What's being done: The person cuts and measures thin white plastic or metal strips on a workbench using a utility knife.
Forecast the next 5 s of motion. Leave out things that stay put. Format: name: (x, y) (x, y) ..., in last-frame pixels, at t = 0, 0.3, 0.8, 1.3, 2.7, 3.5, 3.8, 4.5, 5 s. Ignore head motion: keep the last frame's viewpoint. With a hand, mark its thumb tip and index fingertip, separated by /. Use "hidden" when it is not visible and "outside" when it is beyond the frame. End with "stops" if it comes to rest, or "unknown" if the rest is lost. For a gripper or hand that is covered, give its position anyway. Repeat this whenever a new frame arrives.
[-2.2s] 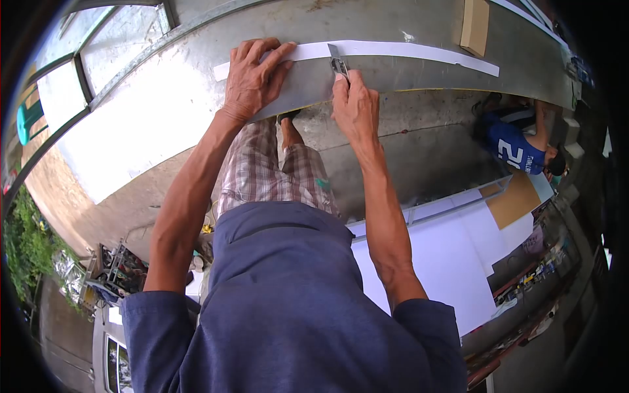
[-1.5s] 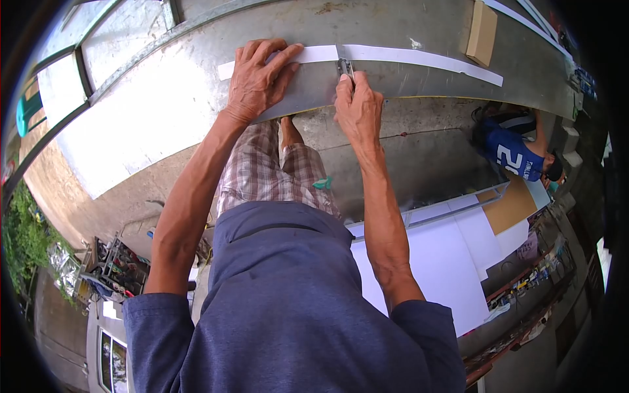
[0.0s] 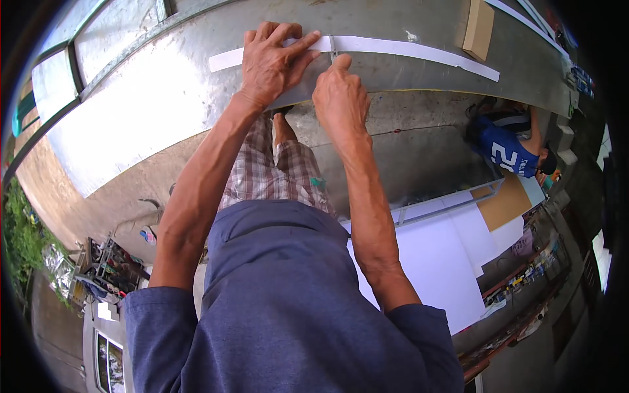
utility knife: (334, 57) (333, 58) (334, 64) (335, 78) (332, 52) (334, 56) (334, 58) (334, 58) (336, 69)
right hand: (325, 72)/(337, 73) (323, 74)/(335, 75) (324, 82)/(336, 84) (327, 95)/(337, 99) (323, 64)/(335, 69) (326, 74)/(339, 75) (324, 77)/(337, 79) (327, 73)/(338, 76) (333, 91)/(340, 93)

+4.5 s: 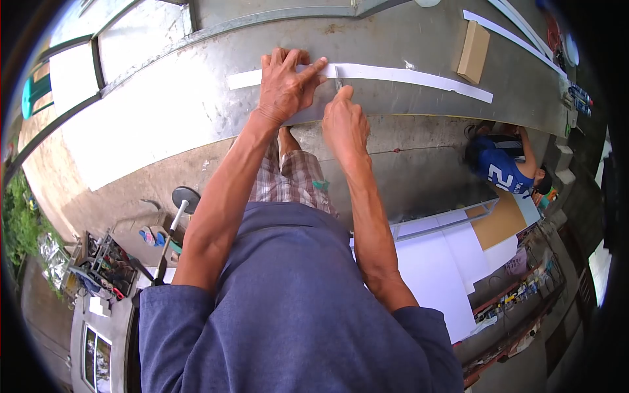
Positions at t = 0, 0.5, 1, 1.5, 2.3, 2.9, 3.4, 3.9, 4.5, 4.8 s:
utility knife: (338, 84) (339, 94) (343, 78) (340, 75) (340, 85) (355, 79) (342, 72) (342, 71) (337, 79) (342, 90)
long white strip: (363, 72) (363, 71) (364, 61) (361, 60) (366, 65) (371, 57) (365, 58) (364, 58) (363, 60) (369, 56)
right hand: (331, 97)/(340, 101) (336, 114)/(342, 116) (341, 90)/(347, 95) (336, 87)/(346, 90) (333, 100)/(343, 103) (350, 90)/(357, 95) (340, 82)/(347, 87) (339, 82)/(347, 87) (331, 96)/(340, 97) (335, 101)/(344, 103)

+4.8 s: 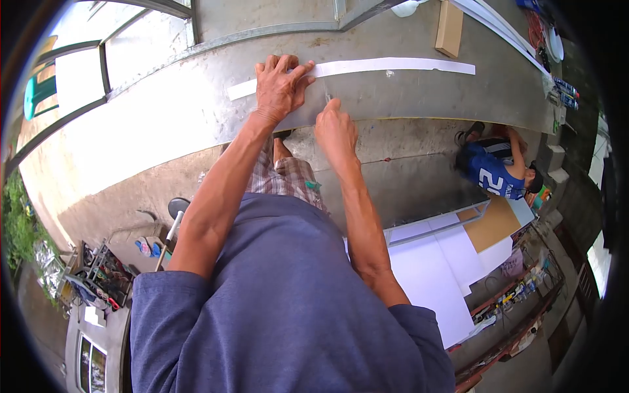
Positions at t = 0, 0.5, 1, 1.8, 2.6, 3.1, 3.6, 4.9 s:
utility knife: (328, 97) (344, 80) (317, 76) (314, 76) (341, 92) (367, 94) stops
long white strip: (354, 66) (358, 66) (345, 61) (344, 62) (398, 62) stops
short white strip: hidden hidden hidden hidden (255, 83) (247, 4) outside outside
left hand: (311, 78)/(313, 63) (312, 78)/(311, 62) (297, 75)/(296, 58) (299, 75)/(298, 61) (293, 79)/(291, 62) outside outside outside
right hand: (322, 107)/(331, 110) (340, 88)/(343, 97) (315, 84)/(323, 91) (308, 91)/(319, 91) (336, 100)/(339, 109) (365, 94)/(356, 101) stops

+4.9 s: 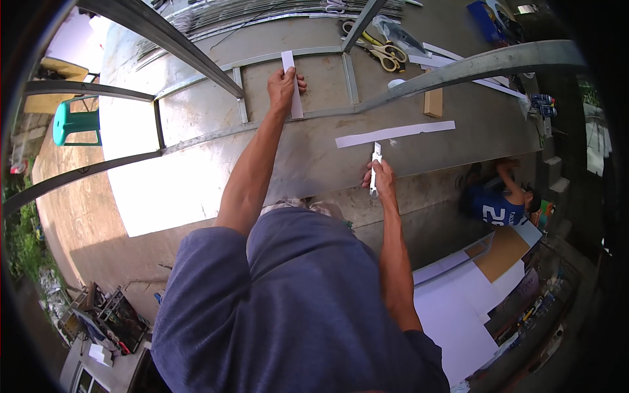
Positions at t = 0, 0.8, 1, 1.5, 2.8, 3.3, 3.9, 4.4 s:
utility knife: (376, 163) (446, 152) (443, 149) (418, 140) (449, 134) stops
long white strip: (397, 132) (397, 132) (397, 132) (397, 132) (380, 138) (379, 138) (376, 141) (375, 142)
short white strip: (293, 85) (321, 146) (357, 165) (380, 151) (418, 137) stops
left hand: (292, 66)/(296, 73) (343, 140)/(329, 134) (364, 163)/(367, 151) (385, 155)/(392, 135) (359, 153)/(370, 137) (398, 149)/(402, 134) (396, 149)/(399, 138) (397, 150)/(398, 139)
right hand: (374, 159)/(368, 165) (439, 156)/(438, 151) (433, 156)/(434, 153) (406, 145)/(407, 144) (439, 137)/(441, 135) (439, 134)/(442, 130) stops

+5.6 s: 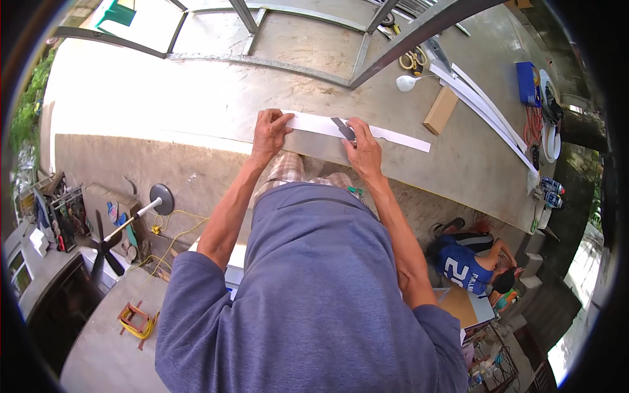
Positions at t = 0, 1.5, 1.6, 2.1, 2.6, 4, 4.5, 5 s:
utility knife: (347, 132) (343, 124) (342, 123) (370, 127) (367, 122) (361, 144) (356, 139) (355, 137)
left hand: (289, 130)/(292, 115) (284, 125)/(286, 108) (283, 124)/(286, 108) (283, 124)/(287, 109) (285, 123)/(282, 98) (342, 133)/(350, 122) stops
right hand: (344, 141)/(349, 125) (337, 133)/(343, 116) (337, 133)/(343, 116) (357, 126)/(364, 125) (354, 127)/(363, 123) (355, 148)/(360, 152) (351, 147)/(356, 151) (347, 151)/(353, 150)

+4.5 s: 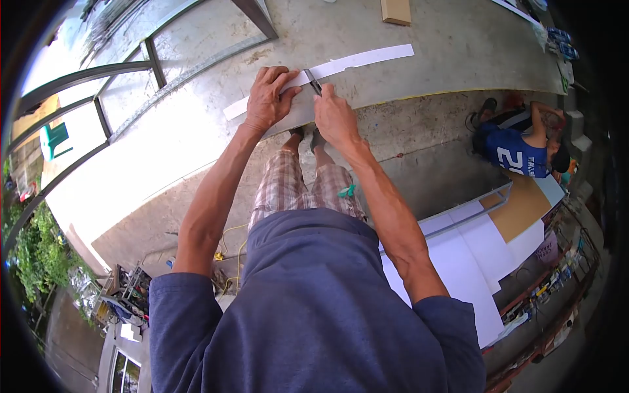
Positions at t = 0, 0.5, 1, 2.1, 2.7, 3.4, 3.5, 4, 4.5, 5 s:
utility knife: (316, 85) (313, 84) (312, 88) (313, 85) (313, 92) (324, 100) (331, 97) (318, 85) (316, 84) (310, 83)
short white strip: (265, 95) (265, 95) (266, 94) (267, 94) (265, 94) (264, 93) (245, 83) (223, 69) stops
left hand: (299, 89)/(297, 72) (299, 88)/(297, 71) (297, 87)/(298, 71) (298, 87)/(297, 71) (294, 87)/(295, 70) (292, 86)/(292, 67) (268, 73)/(266, 53) (294, 90)/(290, 75) (294, 90)/(290, 75) (298, 85)/(294, 74)
right hand: (315, 98)/(325, 97) (315, 104)/(321, 99) (314, 109)/(320, 105) (313, 101)/(322, 99) (312, 114)/(319, 107) (323, 112)/(330, 113) (327, 108)/(334, 111) (317, 95)/(325, 99) (316, 94)/(324, 97) (309, 98)/(319, 97)

